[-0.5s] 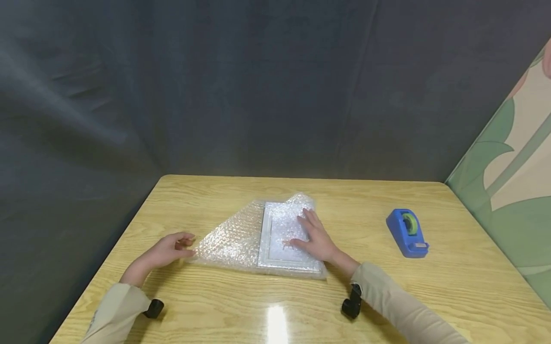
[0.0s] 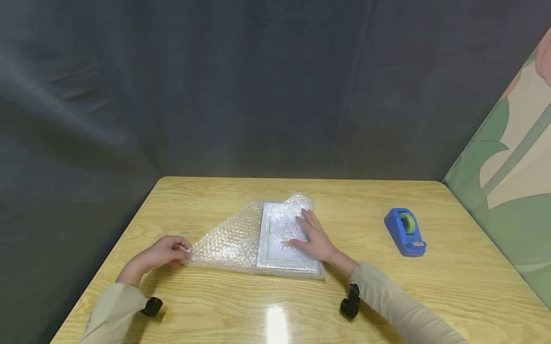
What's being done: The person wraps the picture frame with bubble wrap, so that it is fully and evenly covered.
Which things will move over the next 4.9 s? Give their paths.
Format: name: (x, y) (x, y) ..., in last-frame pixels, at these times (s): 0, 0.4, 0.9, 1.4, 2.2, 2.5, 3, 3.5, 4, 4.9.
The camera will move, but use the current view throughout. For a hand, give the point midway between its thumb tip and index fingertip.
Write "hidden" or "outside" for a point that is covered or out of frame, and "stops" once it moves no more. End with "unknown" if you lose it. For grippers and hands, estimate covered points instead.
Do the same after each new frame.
clear bubble wrap sheet: (271, 239) (272, 238) (280, 238) (286, 237) stops
left hand: (198, 253) (209, 236) (250, 226) (296, 241) (308, 255) (264, 226) (268, 232) (278, 236) (280, 236) (290, 234)

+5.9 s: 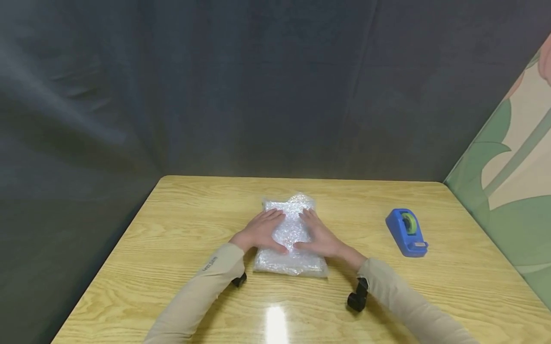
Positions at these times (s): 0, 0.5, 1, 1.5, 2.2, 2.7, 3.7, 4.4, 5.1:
right hand: (304, 229) (348, 226) (418, 235) (425, 245) (426, 243) (427, 246) (437, 280) (439, 281) (428, 252)

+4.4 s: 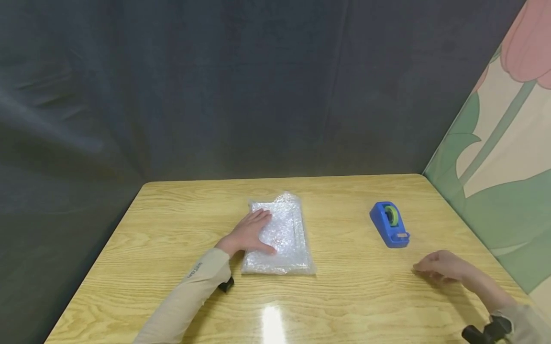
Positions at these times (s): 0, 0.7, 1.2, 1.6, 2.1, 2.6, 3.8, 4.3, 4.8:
right hand: (421, 269) (411, 242) (410, 242) (410, 242) (410, 242) (413, 243) (340, 220) (297, 220) (281, 220)

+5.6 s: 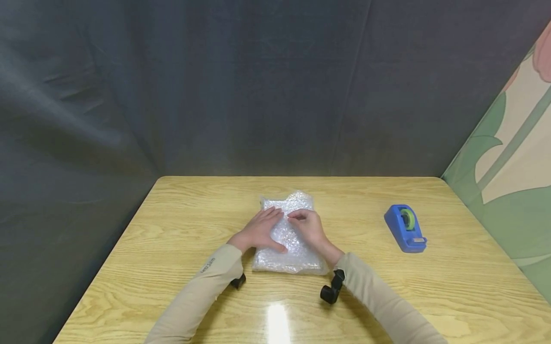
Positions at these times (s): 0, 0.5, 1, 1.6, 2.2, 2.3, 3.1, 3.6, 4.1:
right hand: (295, 218) (297, 220) (298, 221) (296, 222) (295, 226) (295, 226) (296, 226) (311, 234) (311, 241)

